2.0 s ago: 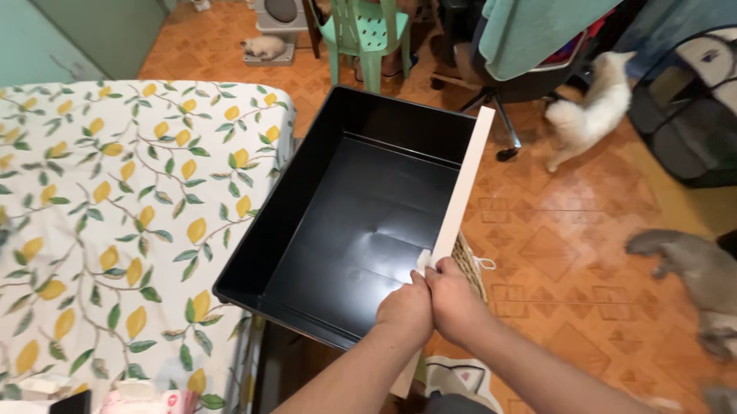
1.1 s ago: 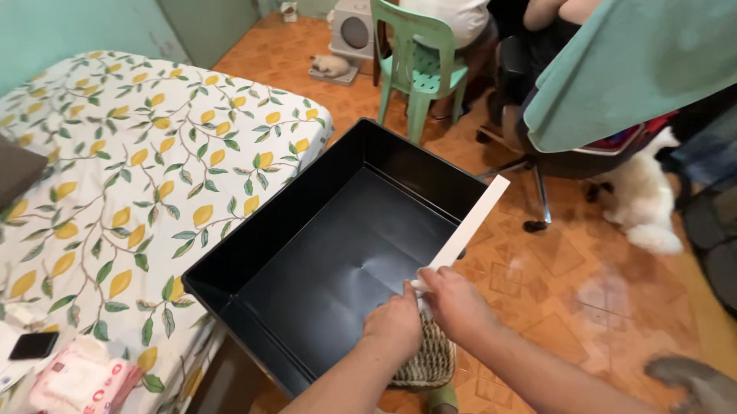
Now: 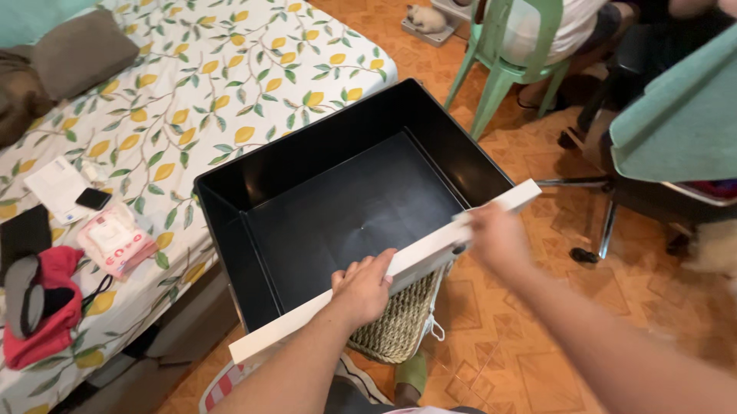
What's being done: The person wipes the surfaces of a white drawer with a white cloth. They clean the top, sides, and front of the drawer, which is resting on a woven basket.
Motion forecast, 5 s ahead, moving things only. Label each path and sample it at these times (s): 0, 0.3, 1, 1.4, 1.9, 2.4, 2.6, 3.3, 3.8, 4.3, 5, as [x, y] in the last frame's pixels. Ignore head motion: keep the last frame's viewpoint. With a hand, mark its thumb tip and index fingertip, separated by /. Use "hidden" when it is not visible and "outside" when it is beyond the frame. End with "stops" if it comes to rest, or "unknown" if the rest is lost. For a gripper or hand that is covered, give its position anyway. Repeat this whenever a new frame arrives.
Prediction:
black drawer with white front: [351, 219] [354, 216] [356, 210] [357, 210] [353, 219] [355, 206] [345, 207] [345, 213] [347, 212] [348, 219] [326, 223]
white cloth: [462, 221] [443, 226] [520, 184] [473, 204] [385, 270] [315, 308] [341, 289] [247, 350] [267, 340] [330, 309] [403, 273]
left hand: [386, 278]/[392, 251] [387, 277]/[394, 250] [386, 275]/[393, 250] [384, 276]/[393, 250] [378, 280]/[374, 248] [273, 319]/[278, 309] [265, 324]/[267, 322] [256, 315]/[265, 321] [261, 314]/[268, 315] [289, 356]/[296, 328] [378, 292]/[372, 286]
right hand: [478, 228]/[468, 218] [453, 236]/[446, 225] [525, 191]/[529, 190] [486, 221]/[478, 216] [408, 268]/[399, 247] [325, 314]/[321, 300] [342, 298]/[343, 285] [252, 367]/[241, 354] [279, 367]/[271, 355] [345, 314]/[344, 293] [405, 270]/[401, 262]

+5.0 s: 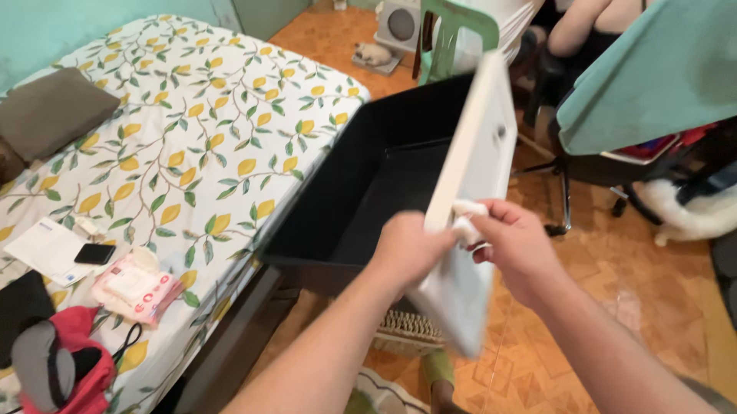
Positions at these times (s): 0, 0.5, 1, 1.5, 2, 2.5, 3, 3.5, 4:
black drawer with white front: [397, 195] [506, 203] [495, 220] [490, 214] [509, 206] [442, 189] [335, 161] [316, 167] [297, 165]
white cloth: [466, 221] [677, 17] [578, 50] outside [519, 2] outside [485, 92] [385, 138] [374, 121]
left hand: [459, 232]/[442, 238] outside [481, 4]/[505, 31] outside outside/[489, 11] outside outside outside/[216, 1] outside/[166, 19]
right hand: [469, 217]/[461, 214] [687, 10]/outside [574, 54]/[579, 11] [491, 31]/outside [526, 51]/outside [441, 21]/outside [514, 95]/[502, 70] [385, 142]/[386, 97] [370, 144]/[388, 92]

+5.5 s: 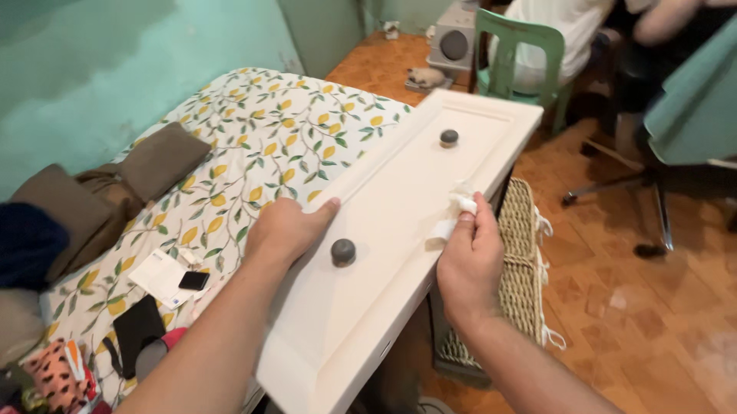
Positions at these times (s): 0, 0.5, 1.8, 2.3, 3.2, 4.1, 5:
black drawer with white front: [397, 224] [440, 202] [451, 214] [457, 222] stops
white cloth: [454, 215] [507, 211] [482, 268] [505, 250] [533, 218] [545, 206] [554, 193]
left hand: [335, 206]/[299, 229] [369, 188]/[341, 215] [475, 235]/[474, 199] [477, 236]/[479, 203] [508, 231]/[471, 200] [520, 243]/[483, 206] [520, 249]/[498, 215]
right hand: [465, 213]/[471, 191] [521, 211]/[506, 196] [496, 279]/[497, 267] [517, 253]/[521, 250] [541, 213]/[549, 207] [550, 205]/[553, 203] [563, 189]/[566, 191]

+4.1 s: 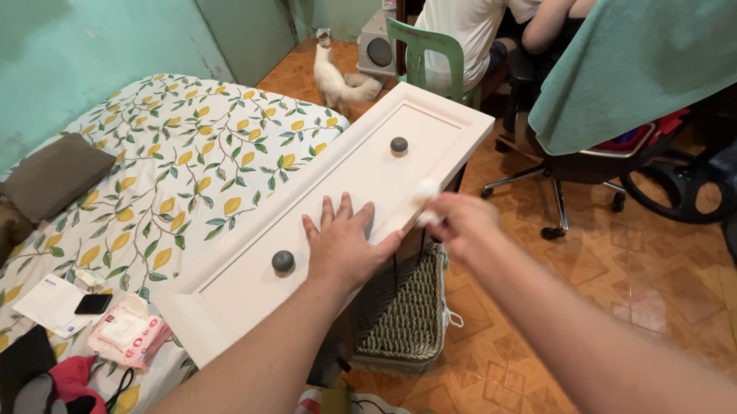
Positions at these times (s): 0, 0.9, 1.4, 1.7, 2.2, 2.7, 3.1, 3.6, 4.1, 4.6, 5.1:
black drawer with white front: [343, 219] [342, 220] [344, 217] [344, 217] [344, 211] [343, 207] [343, 208] [343, 209] [342, 206] [344, 210] [350, 201]
white cloth: [426, 201] [433, 189] [451, 162] [438, 171] [462, 138] [483, 111] [484, 110] [478, 112] [474, 113] [476, 114] [408, 88]
left hand: [398, 238]/[369, 206] [398, 244]/[382, 213] [398, 249]/[386, 215] [397, 247]/[386, 214] [395, 246]/[384, 214] [397, 246]/[385, 213] [397, 247]/[385, 213] stops
right hand: [429, 199]/[433, 198] [441, 184]/[443, 186] [450, 161]/[459, 160] [441, 181]/[452, 177] [463, 149]/[474, 139] [487, 120]/[495, 106] [482, 119]/[489, 104] [482, 123]/[488, 118] [477, 122]/[476, 103] [479, 119]/[474, 117] [420, 105]/[405, 87]

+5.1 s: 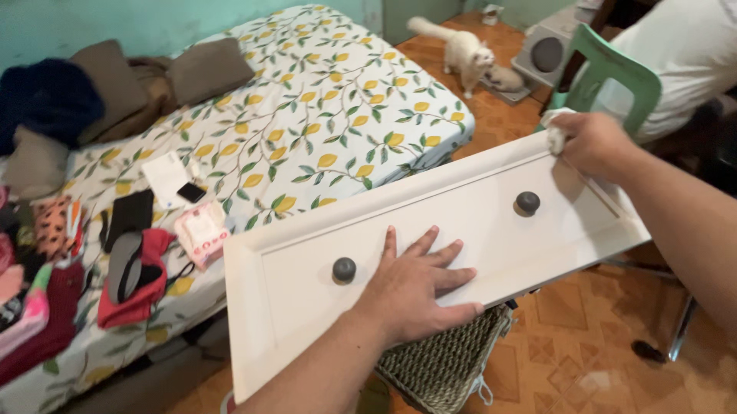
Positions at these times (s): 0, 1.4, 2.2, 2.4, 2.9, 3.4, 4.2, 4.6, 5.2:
black drawer with white front: [432, 241] [421, 246] stops
white cloth: [556, 129] [591, 234] [596, 203] [491, 237] [553, 222] [600, 202] [532, 205] [533, 169] [583, 148]
left hand: [469, 316]/[467, 279] [447, 239]/[398, 205] [441, 241]/[392, 208] stops
right hand: [561, 154]/[553, 126] [532, 263]/[554, 229] [542, 240]/[573, 206] [485, 286]/[486, 256] [549, 240]/[549, 220] [577, 238]/[573, 208] [528, 249]/[524, 206] [534, 221]/[522, 175] [569, 202]/[570, 165]

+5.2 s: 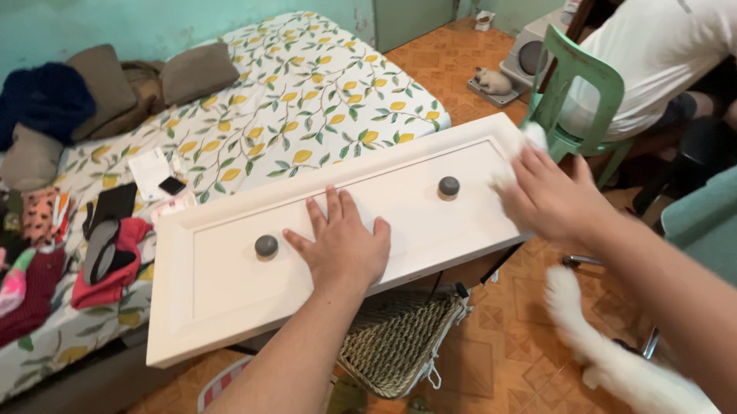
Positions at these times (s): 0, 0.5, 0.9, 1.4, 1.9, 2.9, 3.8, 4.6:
white cloth: [527, 144] [482, 124] [450, 132] [389, 159] [422, 175] [446, 210] [437, 214] [425, 180]
right hand: [511, 196]/[518, 160] [485, 156]/[481, 125] [441, 188]/[441, 174] [390, 208]/[383, 153] [417, 190]/[423, 182] [457, 202]/[440, 189] [437, 204]/[440, 198] [448, 172]/[445, 180]

